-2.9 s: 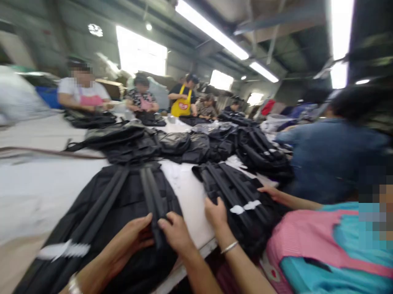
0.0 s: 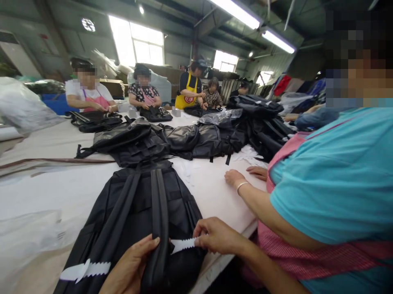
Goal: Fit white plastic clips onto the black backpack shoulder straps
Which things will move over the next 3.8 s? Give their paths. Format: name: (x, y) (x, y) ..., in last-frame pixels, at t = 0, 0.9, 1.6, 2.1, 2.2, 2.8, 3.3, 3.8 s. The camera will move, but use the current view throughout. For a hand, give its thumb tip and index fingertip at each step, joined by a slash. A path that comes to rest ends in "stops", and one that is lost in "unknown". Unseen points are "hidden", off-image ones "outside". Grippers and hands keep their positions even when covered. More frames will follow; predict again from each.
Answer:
white serrated plastic clip: (184, 244) hidden (143, 244) (137, 252) (136, 250) (143, 248) (133, 249) (145, 248)
black backpack with shoulder straps: (138, 229) (135, 234) (131, 236) (130, 238) (127, 242) stops
left hand: (163, 241)/(163, 236) (158, 243)/(151, 243) (152, 244)/(146, 247) (149, 245)/(148, 251) (146, 246)/(154, 250) (153, 243)/(155, 246) (148, 242)/(145, 249) (143, 249)/(147, 252)
right hand: (196, 243)/(194, 243) (171, 244)/(169, 243) (166, 238)/(167, 241) (159, 238)/(166, 244) (160, 237)/(167, 242) (161, 236)/(172, 231) (158, 244)/(160, 250) (151, 247)/(152, 247)

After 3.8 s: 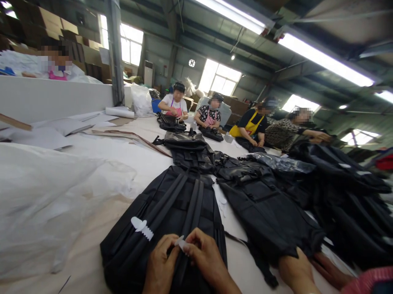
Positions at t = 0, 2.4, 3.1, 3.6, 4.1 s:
white serrated plastic clip: (182, 243) hidden hidden (191, 246) (190, 246)
black backpack with shoulder straps: (171, 229) hidden (195, 200) (175, 233) (174, 232)

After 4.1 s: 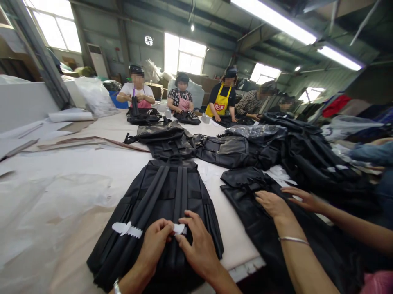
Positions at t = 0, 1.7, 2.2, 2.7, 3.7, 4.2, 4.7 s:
white serrated plastic clip: (179, 229) (179, 233) (176, 237) (173, 241) (186, 236) (186, 233) (184, 238)
black backpack with shoulder straps: (161, 222) (162, 216) (159, 218) (156, 220) (156, 215) (152, 225) (150, 224)
right hand: (183, 236)/(182, 224) (188, 228)/(190, 238) unknown

